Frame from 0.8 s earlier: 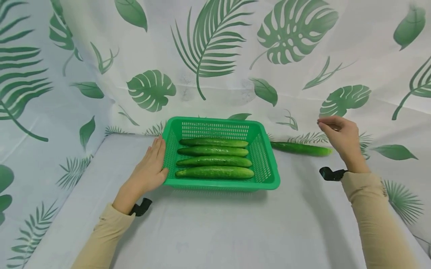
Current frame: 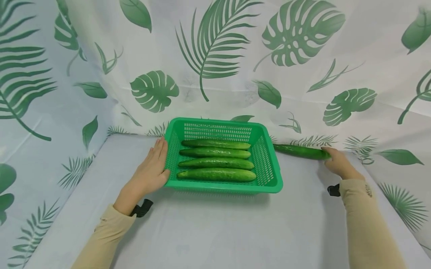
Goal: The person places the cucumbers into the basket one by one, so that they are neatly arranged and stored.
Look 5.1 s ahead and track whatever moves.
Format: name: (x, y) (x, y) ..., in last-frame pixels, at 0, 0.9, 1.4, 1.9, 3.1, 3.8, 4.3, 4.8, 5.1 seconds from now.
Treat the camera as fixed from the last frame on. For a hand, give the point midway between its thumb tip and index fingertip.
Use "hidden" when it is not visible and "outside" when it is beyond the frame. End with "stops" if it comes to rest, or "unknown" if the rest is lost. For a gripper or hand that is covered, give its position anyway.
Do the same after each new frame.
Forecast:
long green cucumber: (302, 152) (306, 166) (308, 170) (309, 173) (325, 145) (271, 133) (229, 162) (224, 175) (221, 177)
right hand: (332, 155) (328, 175) (334, 181) (334, 182) (364, 163) (317, 143) (271, 161) (258, 172) (255, 176)

